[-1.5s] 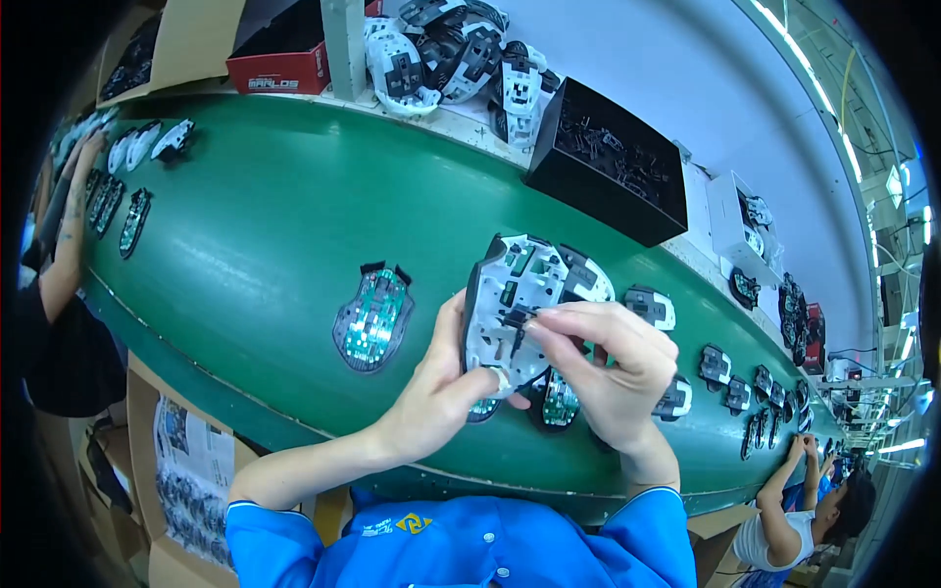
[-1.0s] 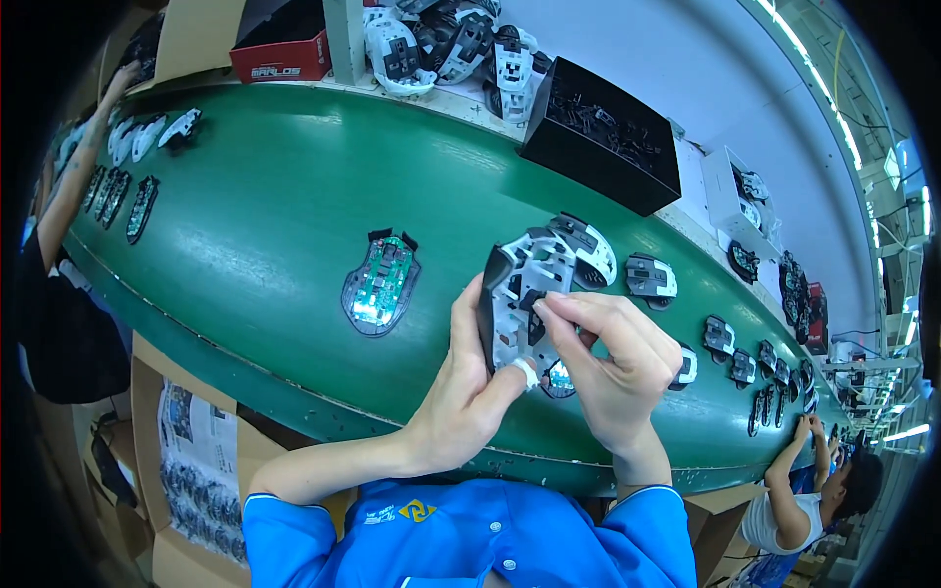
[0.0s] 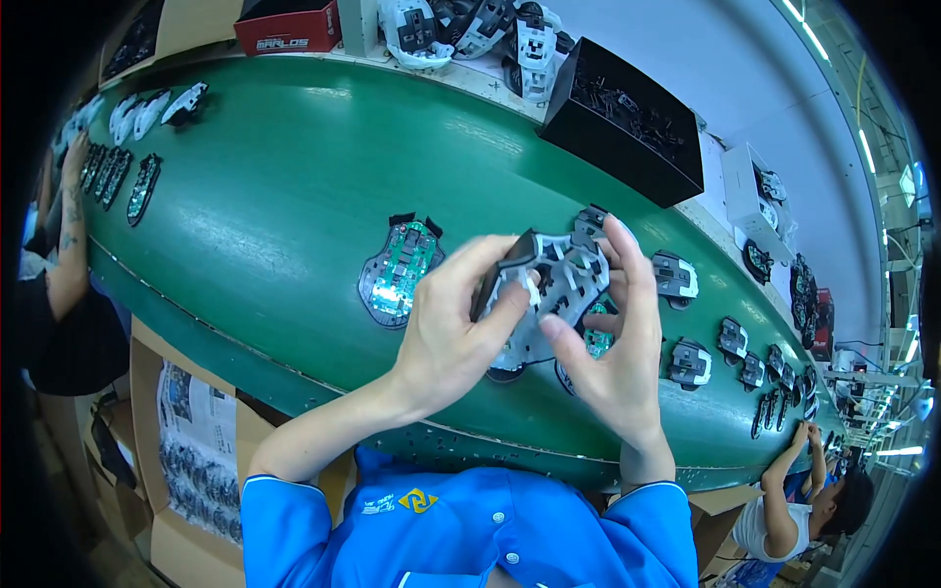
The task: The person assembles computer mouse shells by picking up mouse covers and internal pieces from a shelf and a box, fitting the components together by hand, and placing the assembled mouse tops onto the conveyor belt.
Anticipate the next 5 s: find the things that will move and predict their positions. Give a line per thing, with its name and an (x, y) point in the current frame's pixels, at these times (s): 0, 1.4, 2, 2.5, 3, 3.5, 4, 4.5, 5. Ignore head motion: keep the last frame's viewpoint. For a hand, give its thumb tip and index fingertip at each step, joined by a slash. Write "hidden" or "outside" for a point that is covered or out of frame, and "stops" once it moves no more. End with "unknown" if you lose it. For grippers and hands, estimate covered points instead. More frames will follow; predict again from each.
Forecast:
white and black mouse top shell: (541, 297) (573, 312) (594, 315) (739, 286) (728, 294) stops
small black plastic insert: (541, 282) (562, 303) (581, 303) hidden hidden hidden hidden hidden hidden
white and black mouse top shell: (484, 25) (484, 25) (484, 25) (484, 25) (505, 10) outside outside (413, 28) (264, 127)
bunch of black side panels: hidden hidden hidden hidden hidden hidden hidden (602, 517) (757, 484)
left hand: (526, 286)/(529, 255) (536, 329)/(544, 262) (547, 333)/(560, 257) (391, 174)/(396, 126) (500, 34)/outside outside outside outside (231, 95)/(303, 89)
right hand: (555, 325)/(609, 218) (561, 328)/(613, 248) (577, 331)/(634, 255) (732, 305)/(745, 273) (748, 501)/(752, 501) (598, 498)/(617, 498) (573, 489)/(586, 486) (605, 520)/(612, 522) (736, 470)/(756, 440)

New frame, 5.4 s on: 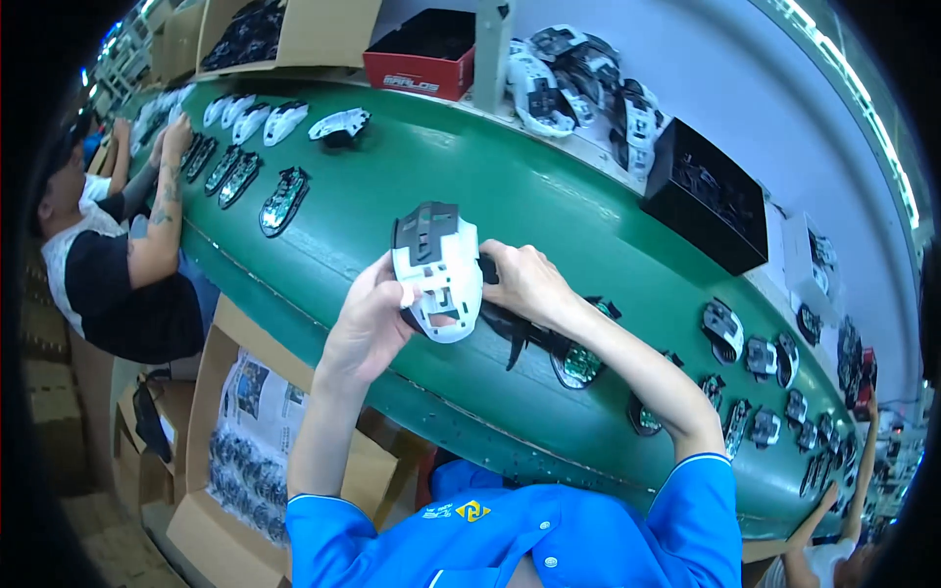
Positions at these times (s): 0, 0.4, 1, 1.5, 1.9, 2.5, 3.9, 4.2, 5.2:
white and black mouse top shell: (437, 272) (426, 252) (577, 322) (607, 323) (614, 339) (611, 362) (621, 371) (643, 388) (606, 364)
bunch of black side panels: (515, 319) (553, 300) stops
curved black side panel: hidden (490, 252) (667, 287) (673, 364) (652, 367) (645, 387) (652, 398) (671, 420) (550, 307)
left hand: (412, 284)/(434, 242) (366, 254)/(397, 244) (558, 279)/(592, 298) (616, 405)/(586, 259) (616, 412)/(595, 268) (602, 424)/(606, 308) (605, 432)/(628, 312) (613, 442)/(639, 337) (609, 394)/(609, 331)
right hand: (478, 288)/(481, 260) (499, 257)/(502, 245) (682, 269)/(635, 275) (692, 359)/(665, 336) (653, 383)/(655, 362) (661, 378)/(676, 345) (668, 391)/(681, 353) (675, 429)/(648, 314) (656, 403)/(646, 332)

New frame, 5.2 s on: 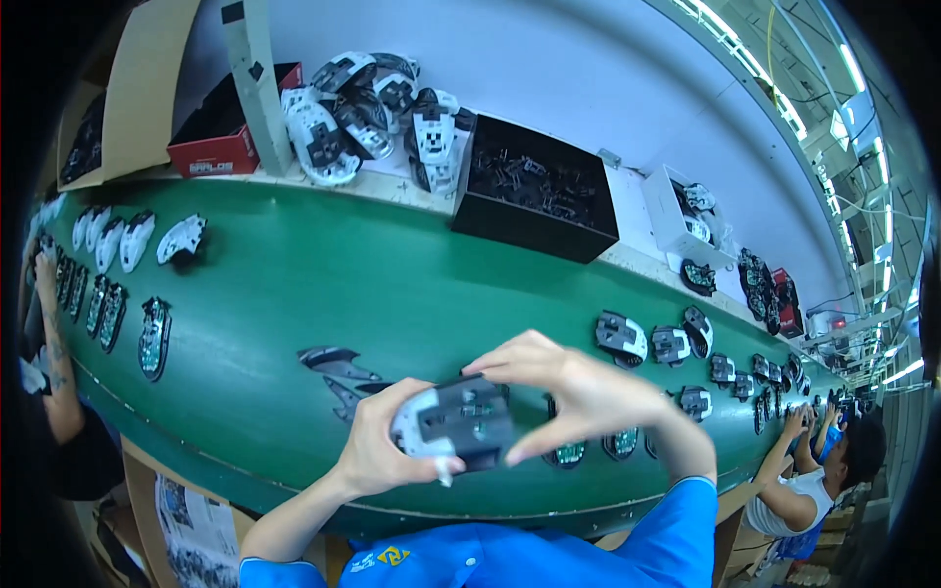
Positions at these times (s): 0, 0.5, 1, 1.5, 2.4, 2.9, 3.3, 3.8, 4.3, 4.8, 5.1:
white and black mouse top shell: (453, 423) (328, 369) (421, 383) (448, 425) (444, 422) (458, 422) (476, 430) (469, 414) (575, 323) (582, 341) (582, 341)
curved black side panel: (353, 391) (301, 352) (381, 377) (425, 443) (397, 421) (411, 399) (434, 401) (428, 387) hidden hidden hidden
small black plastic insert: hidden (548, 190) (450, 362) (454, 419) (443, 408) (459, 406) (476, 414) (464, 400) hidden hidden hidden
left hand: (455, 462)/(439, 391) (274, 334)/(365, 349) (416, 413)/(433, 339) (491, 494)/(408, 364) (439, 418)/(441, 371) (439, 423)/(443, 368) (451, 455)/(435, 380) (448, 436)/(430, 370) (370, 182)/(340, 157) (449, 106)/(413, 107) (435, 112)/(404, 125)
right hand: (513, 459)/(477, 385) (542, 189)/(546, 184) (470, 368)/(470, 344) (471, 435)/(475, 415) (472, 418)/(477, 348) (476, 433)/(495, 339) (478, 441)/(520, 347) (467, 425)/(501, 346) (590, 361)/(576, 318) (462, 426)/(459, 380) (458, 437)/(461, 401)

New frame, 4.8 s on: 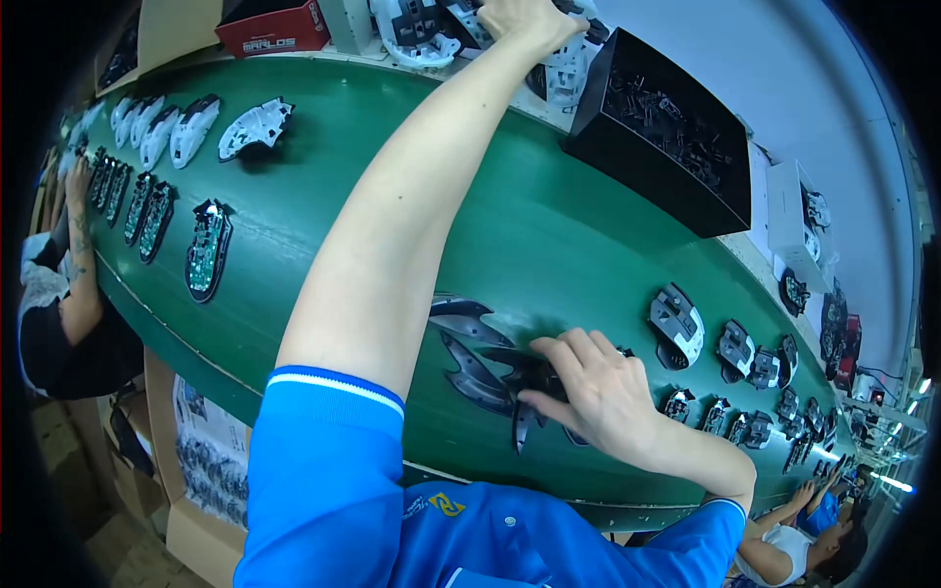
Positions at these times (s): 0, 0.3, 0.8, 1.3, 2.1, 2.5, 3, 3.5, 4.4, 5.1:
white and black mouse top shell: (565, 47) (544, 37) (472, 63) (499, 451) (490, 448) (480, 471) (503, 470) (498, 474) (465, 461) (448, 509)
curved black side panel: (532, 376) (528, 382) (583, 406) (556, 475) (523, 499) (513, 507) (521, 516) (501, 528) (478, 523) (461, 549)
left hand: (582, 23)/(536, 15) (563, 26)/(521, 32) (422, 38)/(506, 49) (496, 484)/(527, 345) (460, 547)/(494, 342) (450, 535)/(482, 382) (458, 519)/(483, 408) (458, 523)/(474, 396) (440, 519)/(437, 384) (425, 529)/(424, 430)
right hand: (532, 398)/(542, 348) (521, 402)/(536, 367) (640, 402)/(634, 380) (619, 461)/(609, 438) (562, 485)/(578, 454) (532, 493)/(570, 422) (562, 521)/(540, 359) (525, 558)/(596, 350) (500, 530)/(532, 511) (481, 574)/(517, 397)

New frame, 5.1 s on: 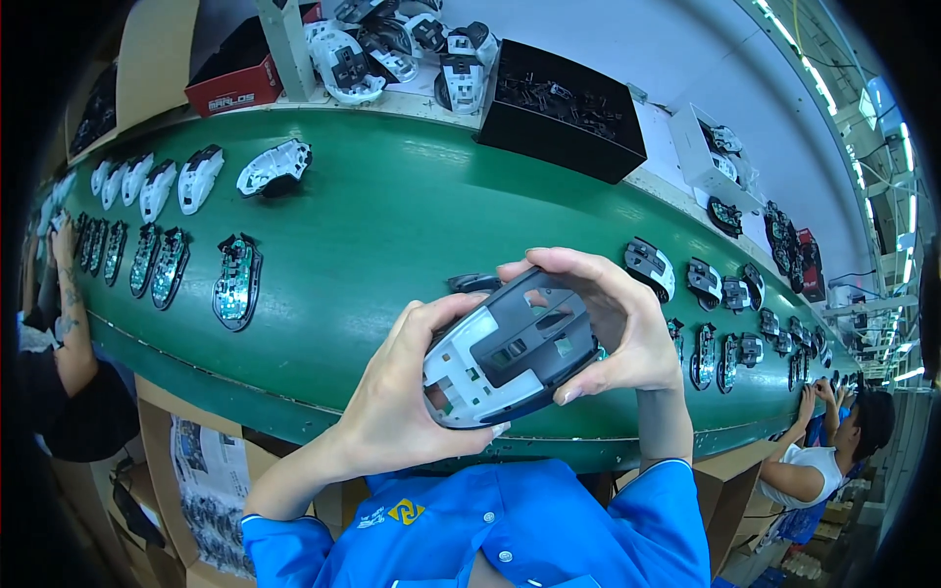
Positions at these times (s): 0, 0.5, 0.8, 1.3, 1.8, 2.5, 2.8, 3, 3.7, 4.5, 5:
white and black mouse top shell: (509, 350) (499, 336) (512, 349) (345, 244) (347, 225) (411, 263) (421, 288) (421, 291) (418, 307) (402, 285) (391, 297)
curved black side panel: (529, 403) (517, 377) (437, 318) (336, 238) (325, 221) (391, 233) (404, 258) (393, 277) (405, 270) (377, 263) (368, 271)
small black plastic insert: hidden hidden hidden (530, 89) (550, 73) (400, 278) (424, 307) (416, 310) (408, 299) (405, 280) (392, 282)
left hand: (489, 427)/(474, 296) (483, 408)/(468, 290) (504, 408)/(495, 310) (296, 230)/(371, 237) (289, 209)/(381, 215) (366, 240)/(424, 236) (403, 291)/(428, 257) (426, 328)/(418, 260) (390, 327)/(419, 280) (392, 295)/(402, 247) (376, 297)/(395, 255)
right hand: (554, 421)/(530, 240) (547, 381)/(506, 256) (532, 409)/(523, 284) (527, 95)/(533, 94) (549, 62)/(544, 77) (424, 284)/(427, 277) (445, 302)/(437, 289) (437, 313)/(443, 288) (473, 318)/(423, 304) (425, 298)/(408, 202) (452, 291)/(414, 262)

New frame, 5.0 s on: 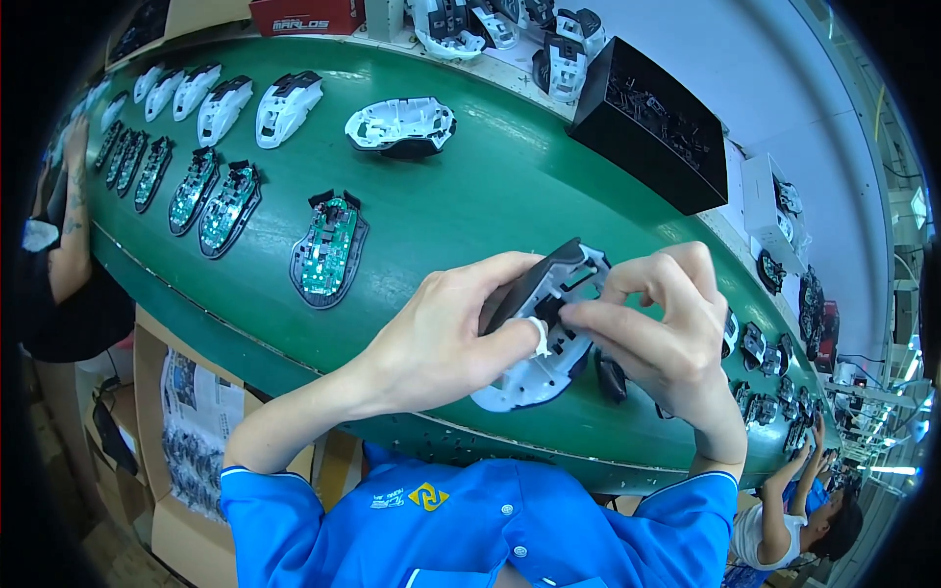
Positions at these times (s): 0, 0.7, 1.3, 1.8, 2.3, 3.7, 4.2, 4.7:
white and black mouse top shell: (541, 323) (539, 301) (527, 293) (516, 297) (502, 282) (512, 322) (615, 256) (669, 240)
curved black side panel: (519, 290) (520, 271) (511, 275) (500, 274) (468, 254) (481, 288) hidden hidden
small black plastic insert: (548, 312) (540, 293) (535, 294) (523, 297) (513, 268) (521, 311) hidden hidden
left hand: (534, 324)/(544, 277) (529, 312)/(537, 258) (513, 316)/(528, 249) (503, 313)/(524, 243) (493, 282)/(504, 231) (479, 335)/(487, 253) (428, 300)/(452, 186) (353, 154)/(382, 72)
right hand: (604, 335)/(587, 306) (596, 330)/(580, 287) (579, 331)/(562, 286) (579, 339)/(546, 291) (517, 309)/(582, 173) (507, 329)/(582, 239) (618, 268)/(623, 210) (667, 355)/(701, 309)

